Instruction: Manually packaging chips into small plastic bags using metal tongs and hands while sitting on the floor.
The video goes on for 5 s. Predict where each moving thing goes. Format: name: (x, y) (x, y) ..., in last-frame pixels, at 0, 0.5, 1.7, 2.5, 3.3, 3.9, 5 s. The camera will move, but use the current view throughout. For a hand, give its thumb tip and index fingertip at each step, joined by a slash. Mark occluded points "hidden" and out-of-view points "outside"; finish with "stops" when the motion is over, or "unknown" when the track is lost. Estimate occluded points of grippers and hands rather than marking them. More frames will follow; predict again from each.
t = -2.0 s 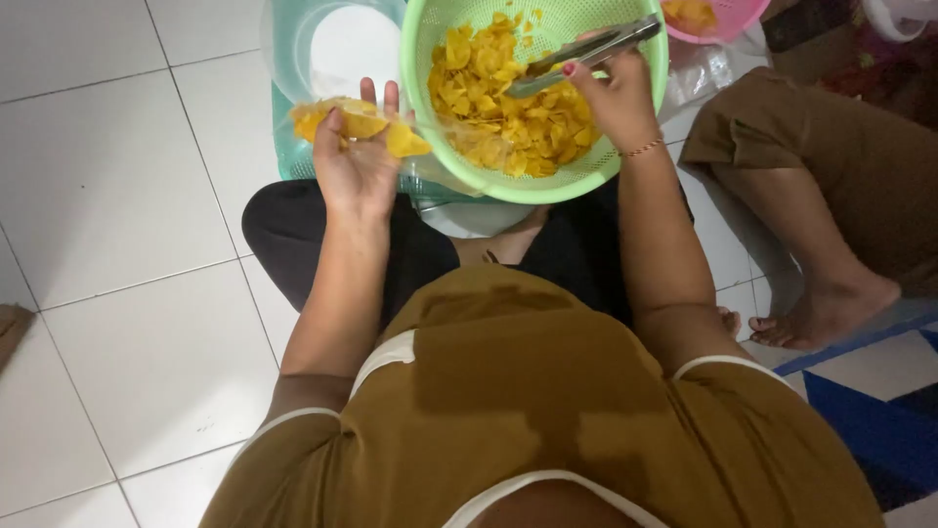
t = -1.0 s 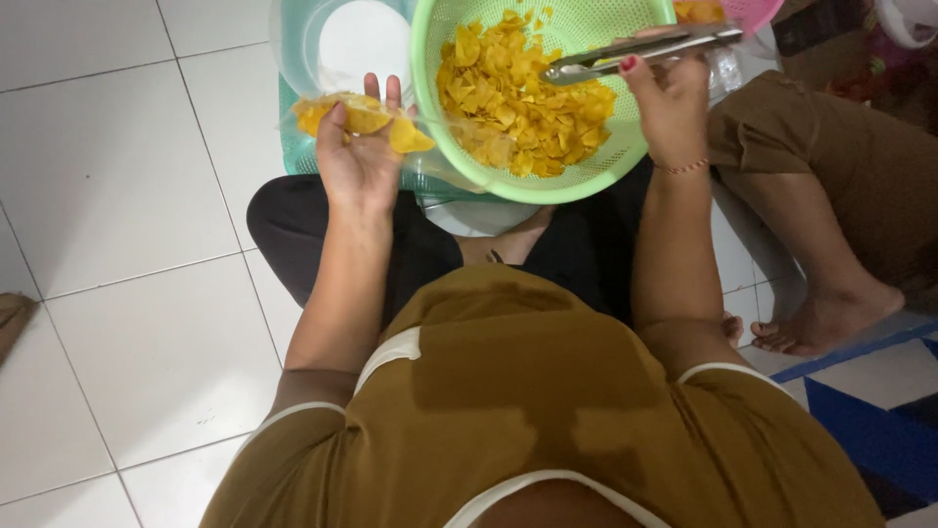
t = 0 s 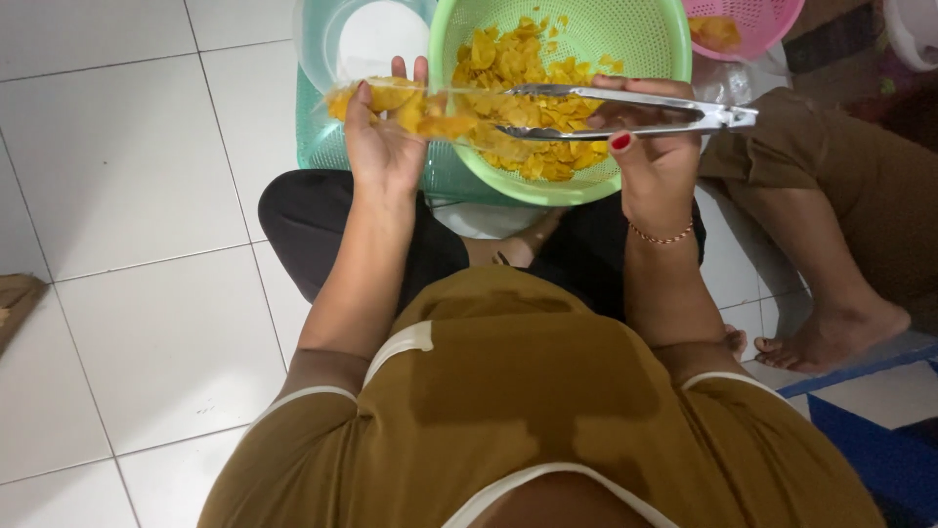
metal tongs: (627, 113) (634, 86) (668, 79) (675, 84) (676, 84) (668, 90) (677, 89)
small clear plastic bag filled with chips: (403, 109) (384, 113) (396, 116) stops
left hand: (362, 91)/(370, 80) (354, 90)/(374, 83) (379, 100)/(391, 90) (381, 100)/(395, 89) (375, 96)/(386, 84) stops
right hand: (608, 135)/(633, 85) (622, 104)/(636, 96) (642, 85)/(663, 69) (651, 87)/(675, 69) (653, 92)/(678, 76) (642, 97)/(664, 83) (654, 94)/(680, 75)

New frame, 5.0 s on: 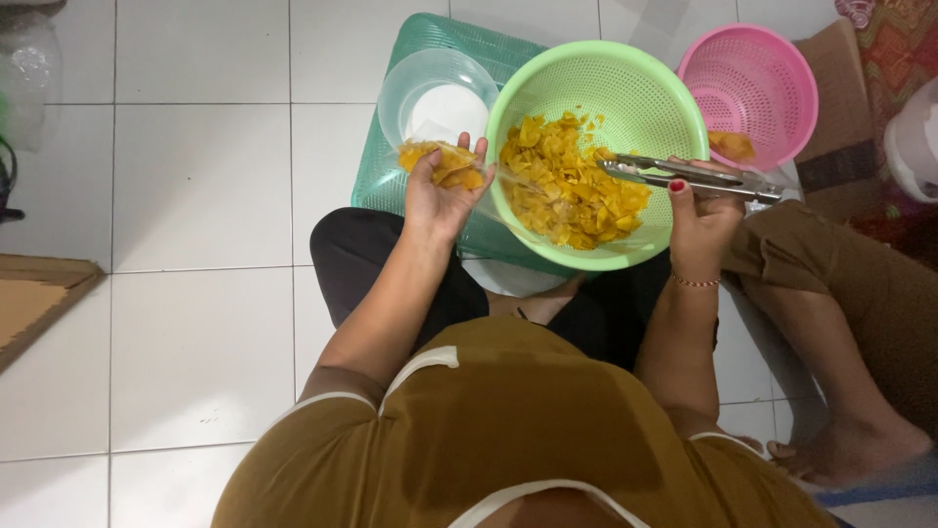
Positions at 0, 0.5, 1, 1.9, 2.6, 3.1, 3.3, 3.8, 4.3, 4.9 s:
metal tongs: (692, 177) (739, 178) (640, 190) (696, 183) (708, 180) (727, 188) (725, 188) (654, 199) (643, 177) (652, 177)
small clear plastic bag filled with chips: (448, 167) (444, 144) (463, 148) (440, 135) (465, 128) stops
left hand: (437, 153)/(445, 144) (429, 130)/(433, 119) (443, 132)/(446, 122) (422, 119)/(436, 115) (694, 316)/(749, 361) (753, 385)/(780, 395) (752, 401)/(769, 403) (520, 256)/(522, 250) (466, 246)/(438, 211) (443, 223)/(438, 213)
right hand: (672, 178)/(694, 166) (744, 193)/(762, 159) (623, 210)/(654, 171) (697, 198)/(716, 161) (721, 195)/(733, 166) (742, 209)/(726, 186) (744, 210)/(744, 188) (630, 217)/(672, 176) (619, 186)/(636, 168) (630, 179)/(653, 163)

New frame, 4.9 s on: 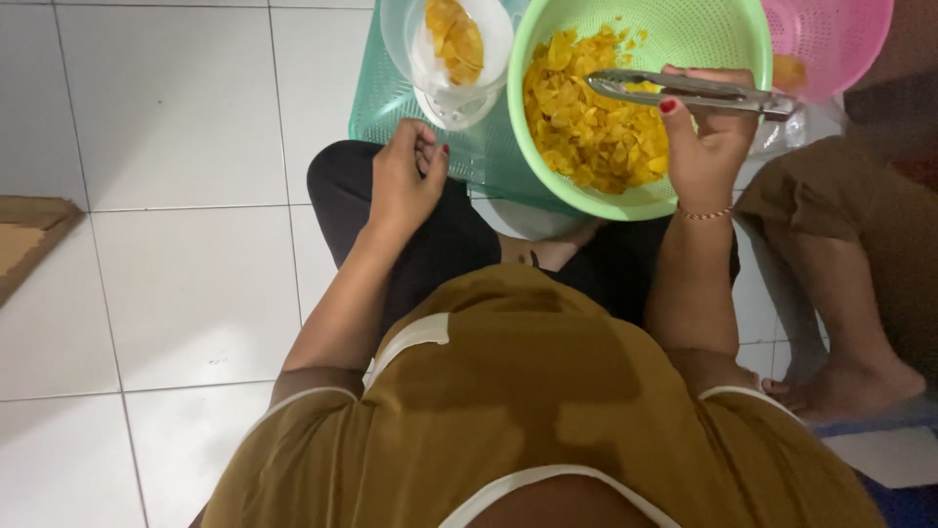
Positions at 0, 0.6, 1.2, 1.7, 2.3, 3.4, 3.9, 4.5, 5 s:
metal tongs: (689, 94) (652, 87) (688, 92) (695, 52) (566, 95) (539, 113) outside (808, 93) (742, 135)
small clear plastic bag filled with chips: (456, 44) (456, 44) (456, 44) (456, 44) (456, 44) (456, 44) (644, 39) (749, 53) (801, 59)
left hand: (438, 153)/(432, 142) (432, 148)/(422, 136) (427, 138)/(452, 112) (440, 95)/(468, 53) (446, 85)/(481, 34) (442, 54)/(449, 23) (443, 123)/(440, 104) (533, 173)/(553, 161) (555, 181)/(575, 173)
right hand: (661, 97)/(692, 76) (622, 93)/(649, 74) (674, 93)/(691, 79) (719, 66)/(718, 33) (541, 105)/(566, 68) (501, 140)/(541, 89) (926, 126)/(935, 140) (802, 92)/(798, 103) (732, 153)/(743, 135)

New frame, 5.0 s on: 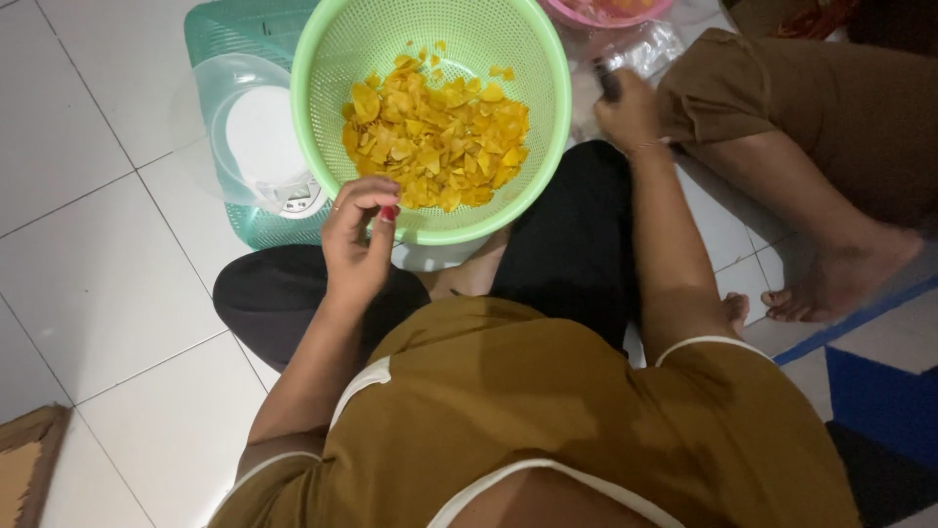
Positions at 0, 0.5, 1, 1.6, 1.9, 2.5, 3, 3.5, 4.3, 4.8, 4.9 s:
metal tongs: (607, 81) (639, 131) (651, 128) (663, 65) (664, 80) (661, 85) (622, 96) (598, 102) (494, 187) (428, 203) (429, 203)
small clear plastic bag: hidden hidden hidden hidden (635, 39) (656, 30) (666, 45) outside (387, 202) (315, 197) (329, 195)
left hand: (389, 213)/(396, 201) (368, 220)/(375, 214) (393, 214)/(402, 209) (644, 110)/(668, 66) (643, 79)/(680, 34) (633, 39)/(637, 39) (648, 42)/(651, 46) outside (322, 242)/(340, 244) (293, 272)/(306, 206) (376, 271)/(373, 236)
right hand: (606, 100)/(608, 80) (580, 93)/(585, 96) (605, 93)/(617, 90) (651, 84)/(667, 72) (654, 84)/(662, 77) (649, 93)/(656, 71) (603, 125)/(600, 92) (611, 125)/(609, 91) (468, 245)/(438, 144) (396, 239)/(393, 220) (393, 232)/(390, 212)

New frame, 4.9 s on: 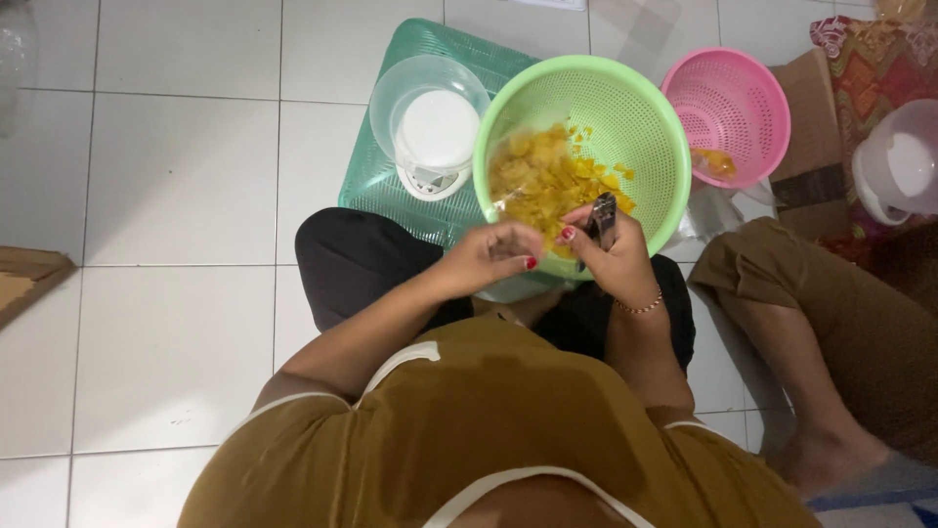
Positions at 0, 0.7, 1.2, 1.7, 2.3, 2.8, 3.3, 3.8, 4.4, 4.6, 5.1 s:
metal tongs: (601, 224) (592, 232) (588, 232) (585, 241) (553, 238) (536, 243) (556, 250) (550, 261) (601, 259) (585, 265) (571, 273)
small clear plastic bag: (528, 183) (525, 184) (513, 172) (521, 177) (513, 169) (517, 173) (531, 186) (518, 247) (457, 214) (453, 210) (460, 187)
left hand: (524, 259)/(534, 231) (527, 247)/(530, 228) (536, 230)/(515, 253) (539, 230)/(516, 247) (535, 236)/(530, 228) (528, 252)/(531, 205) (520, 221)/(541, 199) (497, 202)/(507, 151) (494, 230)/(497, 185) (497, 226)/(502, 182) (482, 214)/(492, 159)
right hand: (558, 234)/(560, 219) (552, 240)/(554, 233) (547, 242)/(553, 230) (549, 233)/(576, 197) (527, 250)/(541, 215) (542, 240)/(529, 214) (549, 233)/(544, 228) (543, 238)/(545, 240) (593, 245)/(575, 217) (582, 249)/(546, 218) (578, 291)/(525, 214)

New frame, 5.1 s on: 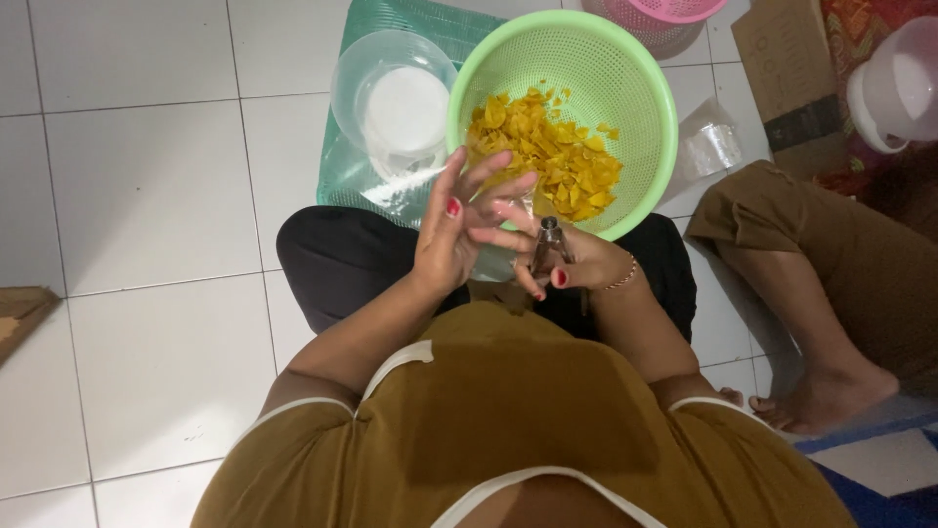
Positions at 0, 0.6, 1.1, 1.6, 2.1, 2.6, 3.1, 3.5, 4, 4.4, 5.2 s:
metal tongs: (553, 257) (557, 250) (552, 242) (600, 144) (545, 168) (539, 114) (588, 91) (566, 103) (664, 164) (601, 174) (598, 199)
small clear plastic bag: (425, 179) (433, 158) (408, 144) (402, 160) (388, 167) (388, 164) (388, 164) (389, 165) (430, 145) (433, 152) (437, 160)
small bunch of yellow chips: hidden hidden hidden hidden hidden hidden hidden hidden (512, 155) (483, 173) (468, 183)
left hand: (452, 205)/(455, 146) (477, 248)/(447, 131) (447, 178)/(413, 119) (396, 147)/(378, 106) (386, 153)/(370, 115) (380, 155)/(366, 117) (380, 156)/(370, 121) (378, 157)/(375, 126) (417, 137)/(424, 113) (421, 137)/(431, 118) (419, 137)/(429, 121)
right hand: (560, 276)/(500, 198) (582, 249)/(503, 179) (567, 224)/(500, 174) (619, 121)/(613, 107) (548, 203)/(541, 135) (535, 137)/(536, 100) (583, 104)/(588, 83) (553, 119)/(557, 102) (646, 186)/(681, 147) (598, 200)/(616, 165) (572, 229)/(600, 193)

